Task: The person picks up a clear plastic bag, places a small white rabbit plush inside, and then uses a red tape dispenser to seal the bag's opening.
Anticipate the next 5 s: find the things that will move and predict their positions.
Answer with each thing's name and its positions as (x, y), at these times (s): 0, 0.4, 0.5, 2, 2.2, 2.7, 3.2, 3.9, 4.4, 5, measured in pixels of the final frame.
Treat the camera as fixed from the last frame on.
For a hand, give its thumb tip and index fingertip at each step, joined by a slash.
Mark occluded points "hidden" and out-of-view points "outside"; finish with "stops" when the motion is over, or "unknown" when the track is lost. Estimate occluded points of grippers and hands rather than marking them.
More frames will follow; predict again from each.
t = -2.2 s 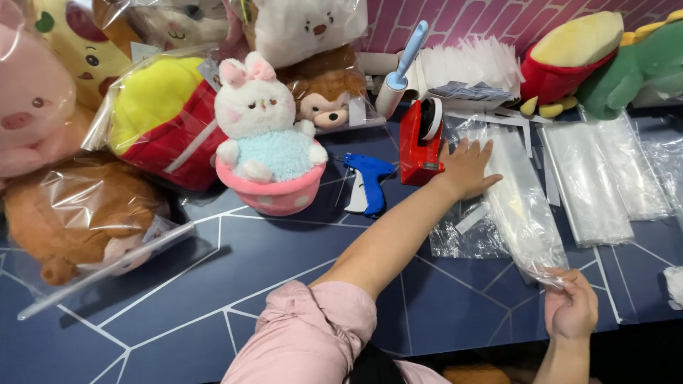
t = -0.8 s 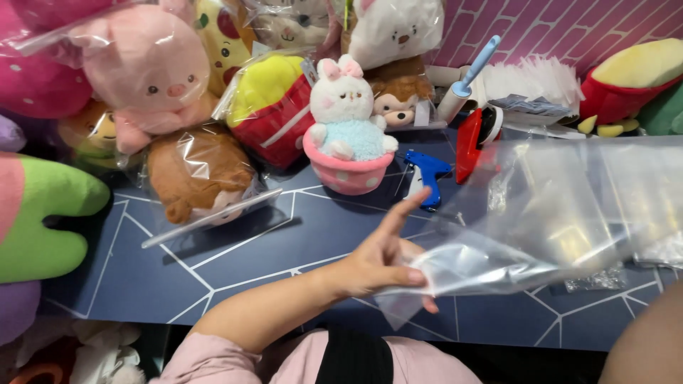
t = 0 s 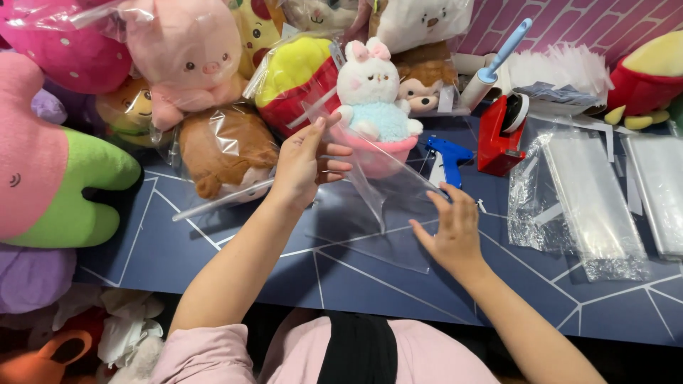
clear plastic bag: (376, 192) (375, 190) (371, 193) (391, 235) (391, 237) (394, 236) (390, 217) (388, 220) (394, 214) (407, 224)
white rabbit plush in pink pot: (376, 115) (376, 115) (376, 115) (376, 115) (376, 115) (376, 115) (376, 115) (376, 117) (390, 132) (411, 149)
left hand: (321, 118)/(336, 116) (321, 123)/(337, 122) (319, 129)/(333, 127) (357, 188)/(358, 186) (361, 185)/(368, 191) (356, 184)/(354, 200) (344, 159)/(347, 150) (342, 135)/(349, 138) (341, 133)/(350, 155) (363, 166)/(352, 172)
right hand: (414, 220)/(431, 193) (366, 215)/(372, 202) (381, 209)/(380, 211) (428, 180)/(429, 201) (430, 189)/(425, 194) (451, 190)/(457, 205) (427, 134)/(424, 132) (417, 117)/(403, 133) (440, 116)/(424, 146) (464, 141)/(443, 149)

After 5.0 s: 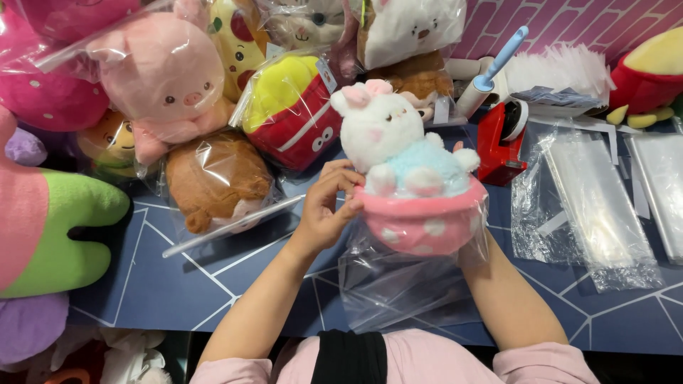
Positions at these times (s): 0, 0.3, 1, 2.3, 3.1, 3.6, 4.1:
clear plastic bag: (411, 256) (394, 262) (388, 276) (425, 186) (423, 209) (434, 186) (393, 198)
white rabbit plush in pink pot: (411, 176) (396, 173) (397, 213) (387, 197) (389, 224) (389, 204) (376, 222)
left hand: (361, 202)/(350, 205) (322, 166)/(328, 187) (336, 165)/(342, 187) (331, 147)/(340, 157) (308, 146)/(356, 146) (331, 116)/(355, 135) (425, 103)/(432, 124)
right hand: (466, 164)/(444, 171) (470, 187)/(455, 180) (458, 186)/(457, 190) (574, 115)/(566, 114) (610, 159)/(598, 158) (625, 111)/(607, 116) (432, 173)/(425, 171)

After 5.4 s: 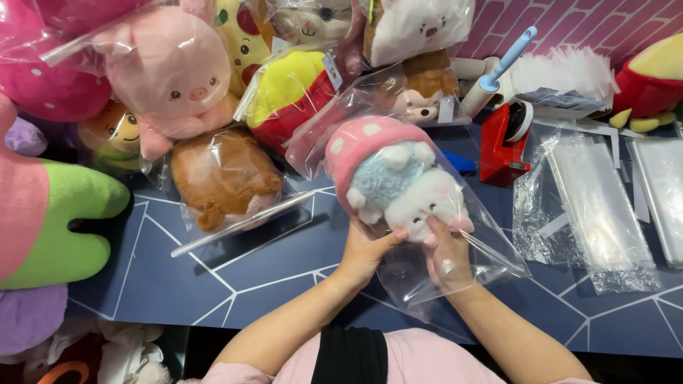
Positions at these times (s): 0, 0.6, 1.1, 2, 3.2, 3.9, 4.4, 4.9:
clear plastic bag: (411, 208) (417, 184) (419, 215) (406, 236) (406, 221) (402, 167) (400, 145) (397, 131)
white rabbit plush in pink pot: (395, 181) (411, 166) (390, 206) (397, 268) (388, 272) (381, 201) (376, 192) (381, 182)
left hand: (408, 232)/(370, 189) (394, 276)/(382, 203) (326, 148)/(354, 153) (367, 221)/(369, 172) (306, 157)/(328, 155) (288, 112)/(293, 105) (279, 74)/(276, 65) (278, 52)/(274, 54)
right hand: (425, 214)/(431, 205) (467, 202)/(445, 199) (443, 229)/(447, 235) (398, 218)/(376, 193) (559, 150)/(545, 145) (578, 94)/(574, 77) (578, 74)/(576, 72) (590, 63)/(582, 68)

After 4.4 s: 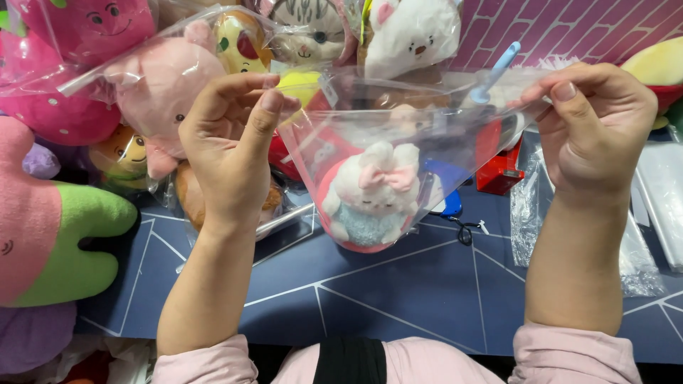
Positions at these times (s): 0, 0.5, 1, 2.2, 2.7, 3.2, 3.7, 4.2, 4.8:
clear plastic bag: (390, 155) (386, 142) (382, 140) (388, 153) (391, 156) (389, 163) (389, 161) (387, 161) (393, 175)
white rabbit plush in pink pot: (369, 199) (374, 190) (368, 182) (370, 194) (373, 197) (376, 196) (371, 197) (372, 198) (377, 201)
left hand: (274, 94)/(272, 87) (273, 75)/(270, 77) (267, 89)/(262, 72) (267, 105)/(277, 91) (270, 104)/(286, 88) (275, 107)/(268, 109) (271, 102)/(265, 99) (262, 106)/(286, 102) (301, 134)/(307, 127)
right hand: (553, 84)/(552, 83) (564, 74)/(558, 78) (533, 82)/(534, 60) (546, 90)/(540, 80) (532, 110)/(543, 72) (534, 96)/(541, 87) (534, 103)/(539, 90) (542, 98)/(528, 98) (514, 132)/(507, 116)

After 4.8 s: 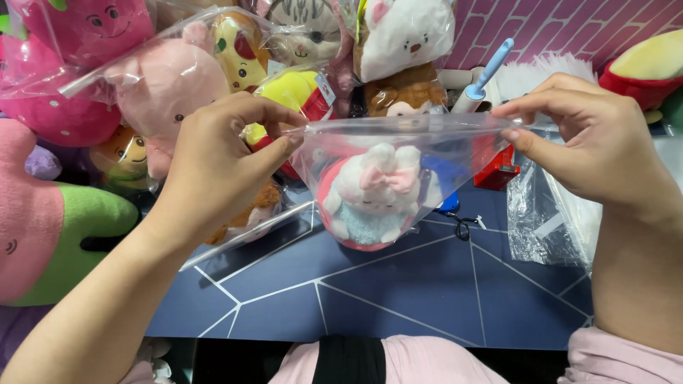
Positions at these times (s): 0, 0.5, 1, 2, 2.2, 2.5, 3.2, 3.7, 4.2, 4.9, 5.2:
clear plastic bag: (386, 173) (383, 169) (380, 166) (384, 166) (385, 170) (386, 174) (378, 140) (373, 222) (374, 254) (379, 204) (380, 204)
white rabbit plush in pink pot: (371, 198) (370, 193) (366, 192) (373, 190) (374, 191) (375, 191) (365, 154) (363, 205) (367, 244) (373, 219) (374, 218)
left hand: (295, 134)/(301, 127) (289, 121)/(287, 124) (279, 116)/(286, 105) (269, 119)/(299, 114) (294, 145)/(305, 124) (296, 137)/(305, 130) (286, 114)/(289, 109) (295, 276)/(294, 279) (294, 298)/(301, 296) (289, 218)/(265, 191) (309, 241)/(319, 186)
right hand: (504, 129)/(498, 113) (506, 114)/(507, 115) (508, 122)/(512, 95) (521, 113)/(495, 109) (489, 142)/(488, 113) (486, 136)/(484, 117) (484, 108)/(484, 102) (472, 263)/(466, 258) (475, 287)/(465, 283) (488, 216)/(522, 163) (458, 192)/(436, 182)

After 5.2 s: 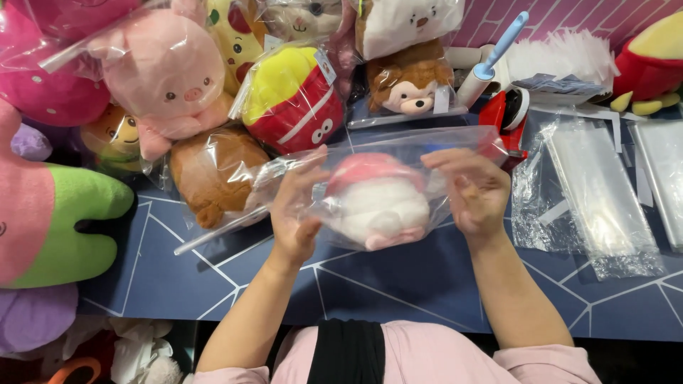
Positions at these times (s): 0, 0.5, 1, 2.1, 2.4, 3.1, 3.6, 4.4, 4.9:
clear plastic bag: (384, 187) (386, 161) (385, 161) (395, 146) (396, 142) (397, 138) (396, 147) stops
white rabbit plush in pink pot: (377, 202) (380, 193) (378, 191) (376, 184) (378, 184) (379, 182) (381, 182) (376, 186) (376, 186)
left hand: (309, 224)/(320, 167) (296, 156)/(323, 150) (278, 111)/(296, 104) (281, 98)/(271, 103) (282, 98)/(266, 105) (271, 92)/(260, 98) (321, 152)/(330, 153) (275, 122)/(265, 115) (280, 143)/(284, 117)
right hand: (466, 175)/(442, 165) (482, 148)/(455, 147) (530, 104)/(524, 99) (569, 101)/(548, 90) (556, 90)/(562, 92) (567, 101)/(600, 56) (525, 138)/(541, 91) (531, 111)/(583, 85) (523, 118)/(538, 89)

